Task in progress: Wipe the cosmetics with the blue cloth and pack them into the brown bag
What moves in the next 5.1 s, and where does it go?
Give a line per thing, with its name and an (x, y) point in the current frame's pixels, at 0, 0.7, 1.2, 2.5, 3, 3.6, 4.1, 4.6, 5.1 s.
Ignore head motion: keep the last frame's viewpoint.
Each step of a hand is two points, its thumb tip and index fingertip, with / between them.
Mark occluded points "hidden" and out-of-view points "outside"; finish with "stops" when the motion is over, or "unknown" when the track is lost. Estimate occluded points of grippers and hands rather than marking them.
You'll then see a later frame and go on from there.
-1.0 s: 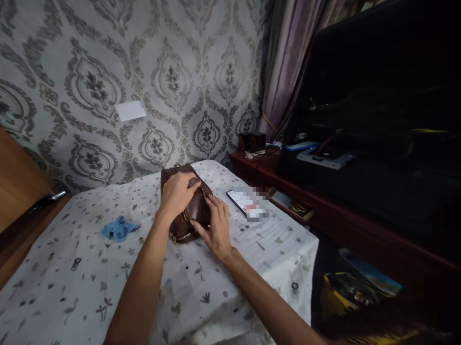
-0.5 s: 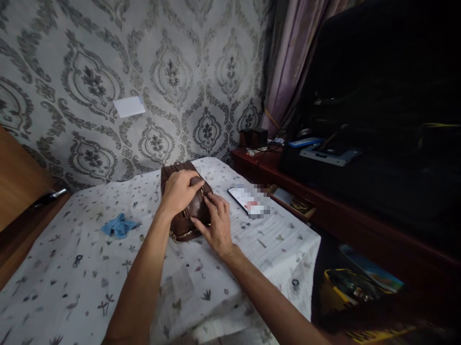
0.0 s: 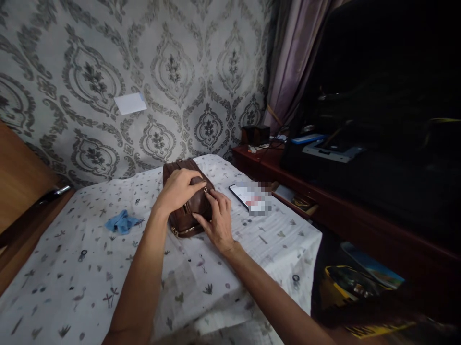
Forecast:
left hand: (204, 182)/(204, 186) (180, 180)/(181, 183) (180, 182)/(182, 181) (186, 175)/(187, 180) (190, 180)/(199, 176) (205, 178)/(205, 181) (209, 185)/(209, 190) (202, 180)/(203, 183) (186, 184)/(184, 191)
right hand: (193, 213)/(204, 192) (194, 210)/(207, 188) (194, 211)/(208, 188) (197, 210)/(209, 187) (197, 211)/(209, 189) (197, 210)/(208, 195) (197, 211)/(208, 194) (198, 211)/(207, 205) (196, 212)/(206, 205)

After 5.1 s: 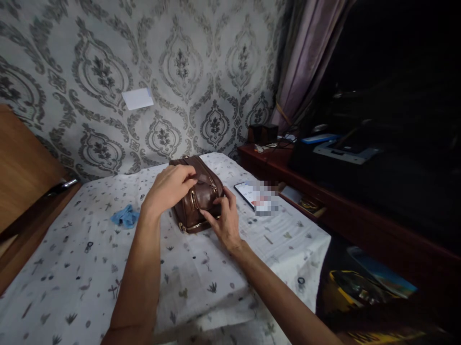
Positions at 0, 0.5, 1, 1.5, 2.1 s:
left hand: (193, 180)/(191, 188) (198, 193)/(188, 198) (216, 187)/(220, 188) (219, 182)/(219, 187) (221, 198)/(221, 205)
right hand: (202, 209)/(212, 203) (201, 210)/(212, 203) (211, 204)/(215, 205) stops

